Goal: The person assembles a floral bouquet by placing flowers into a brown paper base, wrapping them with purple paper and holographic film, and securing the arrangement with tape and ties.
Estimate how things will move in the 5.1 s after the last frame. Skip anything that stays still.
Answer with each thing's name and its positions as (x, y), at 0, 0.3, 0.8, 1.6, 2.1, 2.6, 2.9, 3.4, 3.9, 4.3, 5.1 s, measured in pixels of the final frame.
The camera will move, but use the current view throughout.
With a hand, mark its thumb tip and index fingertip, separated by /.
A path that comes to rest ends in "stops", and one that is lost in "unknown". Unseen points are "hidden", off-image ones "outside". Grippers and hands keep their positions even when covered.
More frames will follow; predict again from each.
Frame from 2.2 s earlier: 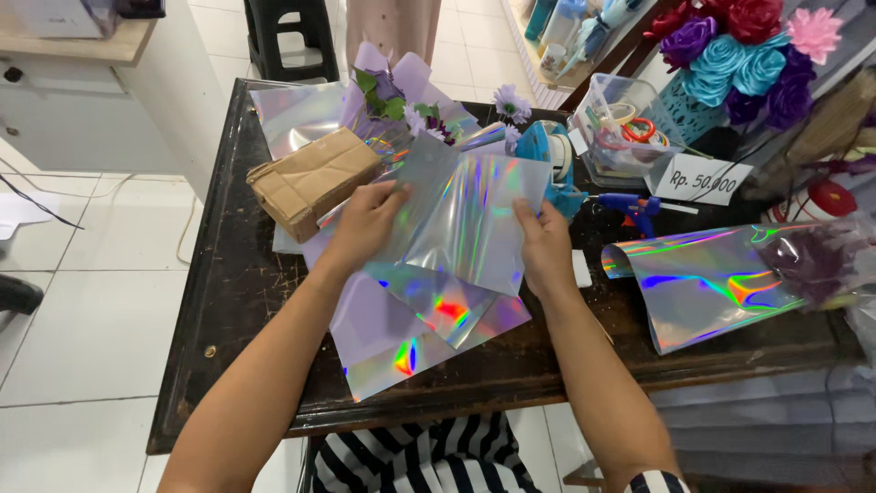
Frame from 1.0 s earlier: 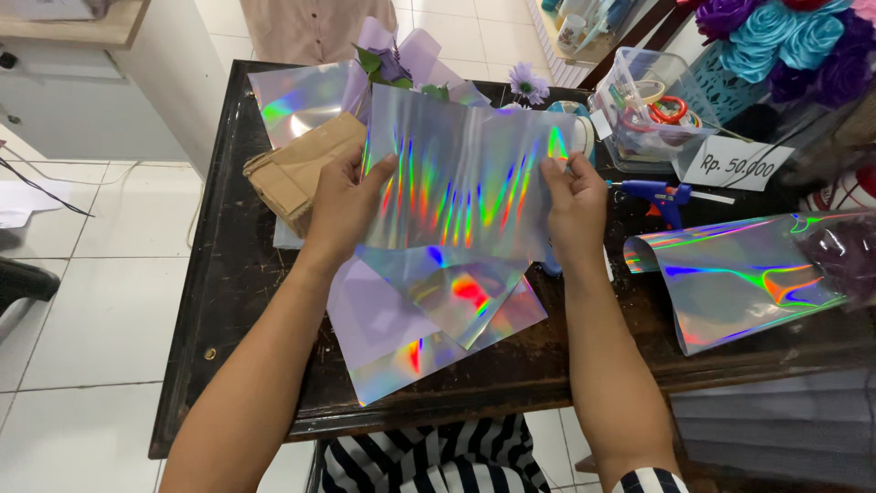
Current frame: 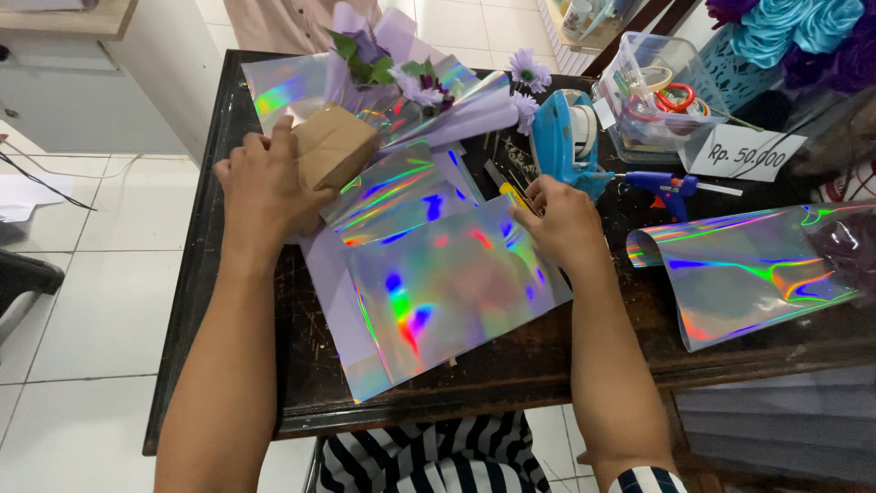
holographic film sheet: (452, 285) (452, 285) (440, 301) stops
purple flower bouquet in brown cardboard base: (342, 137) (312, 100) (436, 126) (461, 149) (461, 152) (463, 152) (459, 152) (466, 151) stops
lilac wrapping paper sheet: (328, 281) (328, 281) (328, 281) (326, 250) (322, 192) (297, 187) (316, 184) (394, 208) (454, 146) (420, 191) (445, 186)
left hand: (332, 198)/(287, 119) (311, 167)/(254, 92) (439, 184)/(392, 142) (325, 162)/(312, 152) (296, 118)/(269, 109) (222, 112)/(233, 117) (298, 172)/(268, 142) (337, 134)/(399, 156) (295, 129)/(301, 129) (355, 124)/(346, 110) (344, 176)/(341, 159)
right hand: (509, 214)/(530, 201) (498, 220)/(509, 206) (461, 197)/(470, 140) (498, 186)/(501, 161) (488, 186)/(492, 161) (469, 203)/(472, 180) (462, 201)/(467, 178) (378, 242)/(396, 178) (505, 123)/(506, 111) (497, 146)/(504, 151) (532, 153)/(533, 154)

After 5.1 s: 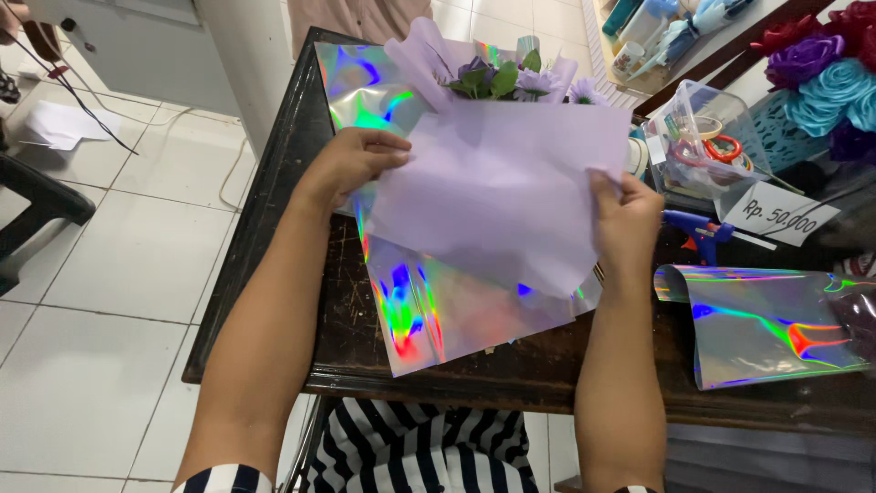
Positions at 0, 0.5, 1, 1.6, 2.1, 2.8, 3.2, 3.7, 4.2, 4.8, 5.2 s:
lilac wrapping paper sheet: (506, 185) (525, 144) (440, 208) (506, 188) (501, 186) (399, 227) (387, 238) stops
yellow and blue utility knife: hidden hidden hidden hidden hidden hidden hidden hidden (596, 242) (525, 360) (495, 324)
left hand: (407, 159)/(406, 144) (450, 133)/(444, 114) (383, 127)/(391, 122) (430, 106)/(471, 112) (474, 150)/(468, 160) (353, 193)/(348, 207) (403, 221)/(416, 200) (446, 249)/(417, 199) (449, 247)/(417, 197) (437, 246)/(413, 199) (443, 262)/(423, 209)
right hand: (589, 172)/(589, 173) (594, 166)/(594, 164) (557, 267)/(543, 242) (529, 189)/(538, 176) (518, 186)/(535, 176) (406, 264)/(414, 213) (406, 282)/(411, 230) (553, 282)/(548, 274) (601, 265)/(609, 249) (529, 380)/(523, 348) (497, 353)/(486, 320)

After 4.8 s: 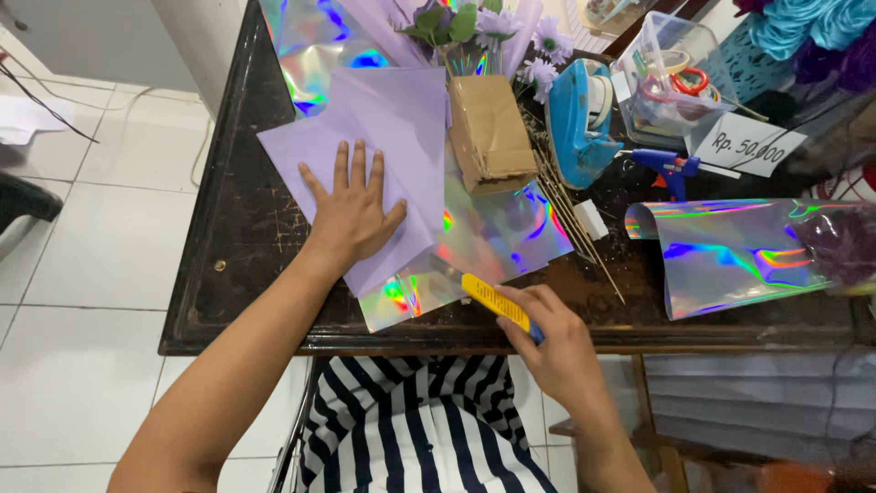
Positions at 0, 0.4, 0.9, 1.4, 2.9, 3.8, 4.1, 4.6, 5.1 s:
lilac wrapping paper sheet: (349, 199) (354, 194) (354, 200) (354, 196) (368, 209) (373, 209) (367, 203) (357, 179) (359, 157)
yellow and blue utility knife: (498, 303) (467, 271) (473, 276) (472, 264) (401, 160) (446, 168) (539, 239) (582, 250) (576, 241)
left hand: (406, 202)/(378, 157) (413, 217)/(389, 166) (430, 244)/(389, 164) (430, 244)/(388, 163) (399, 201)/(358, 120) (344, 154)/(314, 117) (330, 152)/(309, 136) (314, 122)/(290, 106) (299, 76)/(299, 69)
right hand: (503, 321)/(496, 291) (471, 299)/(457, 268) (480, 307)/(466, 274) (480, 289)/(462, 262) (413, 182)/(398, 160) (464, 193)/(455, 163) (546, 258)/(547, 235) (520, 229)/(529, 208) (411, 168)/(410, 136)

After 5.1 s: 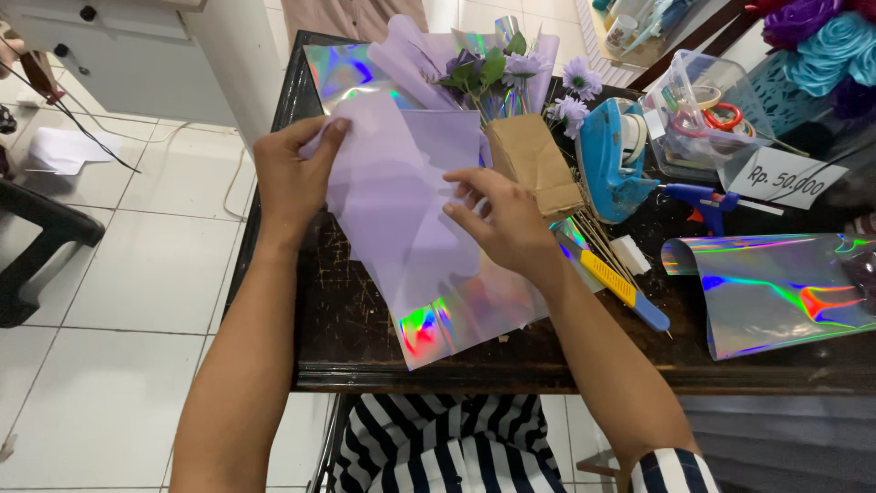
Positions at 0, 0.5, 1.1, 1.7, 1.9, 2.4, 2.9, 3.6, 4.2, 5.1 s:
lilac wrapping paper sheet: (397, 199) (488, 162) (433, 209) (415, 212) (425, 223) (434, 213) (436, 218) (445, 218) stops
left hand: (343, 125)/(344, 118) (451, 201)/(460, 187) (433, 218)/(387, 153) (344, 163)/(346, 172) (325, 126)/(325, 127) (464, 252)/(456, 212) (451, 235)/(412, 184) (464, 255)/(407, 184) stops
right hand: (447, 209)/(447, 178) (479, 175)/(478, 197) (450, 262)/(435, 241) (476, 282)/(467, 282) (485, 270)/(485, 260) (490, 264)/(494, 242) (481, 272)/(484, 266) (515, 259)/(520, 255) (647, 165)/(645, 170) (642, 186)/(641, 190)

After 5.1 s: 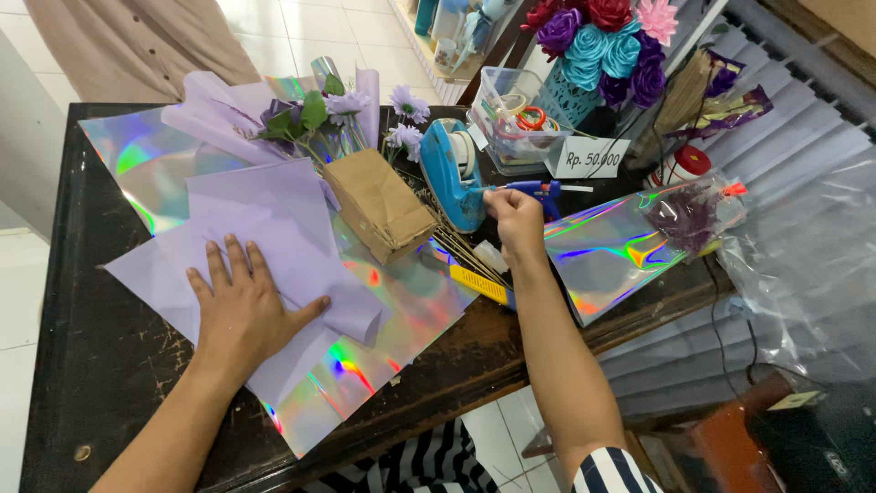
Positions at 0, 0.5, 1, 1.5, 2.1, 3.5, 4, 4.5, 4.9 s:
lilac wrapping paper sheet: (301, 267) (306, 278) (298, 278) (296, 277) (301, 276) (305, 280) (287, 266) (284, 182) (217, 178)
left hand: (329, 304)/(248, 249) (332, 303)/(247, 247) (332, 306)/(245, 248) (334, 304)/(247, 249) (333, 306)/(248, 248) (309, 294)/(253, 241) (268, 266)/(219, 218) (329, 228)/(309, 195) (234, 219)/(212, 202)
right hand: (485, 192)/(486, 195) (416, 217)/(415, 215) (338, 279)/(339, 282) (334, 278)/(330, 273) (335, 271)/(337, 280) (359, 239)/(375, 232) (355, 311)/(348, 304) (341, 236)/(338, 220) (377, 225)/(392, 175)

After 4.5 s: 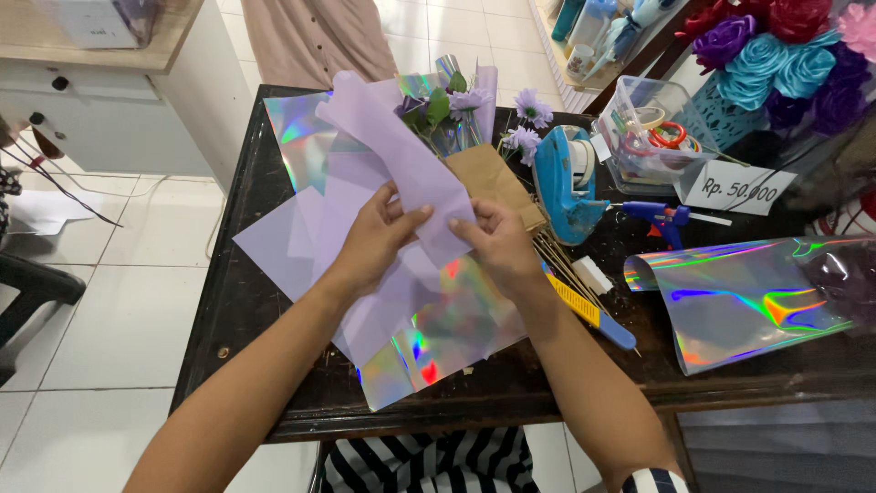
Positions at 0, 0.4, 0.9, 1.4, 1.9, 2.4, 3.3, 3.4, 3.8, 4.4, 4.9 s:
purple flower bouquet in brown cardboard base: (479, 167) (475, 171) (438, 189) (409, 229) (416, 233) (400, 197) (432, 246) stops
lilac wrapping paper sheet: (404, 164) (350, 155) (355, 132) (355, 136) (410, 109) (438, 114) (427, 126) (426, 126) (430, 120) (473, 188) (432, 191)
left hand: (434, 211)/(422, 179) (356, 192)/(342, 175) (368, 176)/(349, 150) (371, 179)/(358, 159) (399, 179)/(382, 153) (375, 179)/(378, 166) (420, 186)/(409, 165) (416, 184)/(410, 167) (400, 189)/(395, 173) (395, 195)/(398, 191) (450, 231)/(399, 192)
right hand: (443, 221)/(443, 206) (478, 218)/(501, 172) (447, 223)/(460, 203) (424, 212)/(423, 200) (433, 179)/(440, 171) (442, 185)/(447, 179) (443, 193)/(447, 178) (450, 186)/(452, 177) (443, 192)/(449, 184) stops

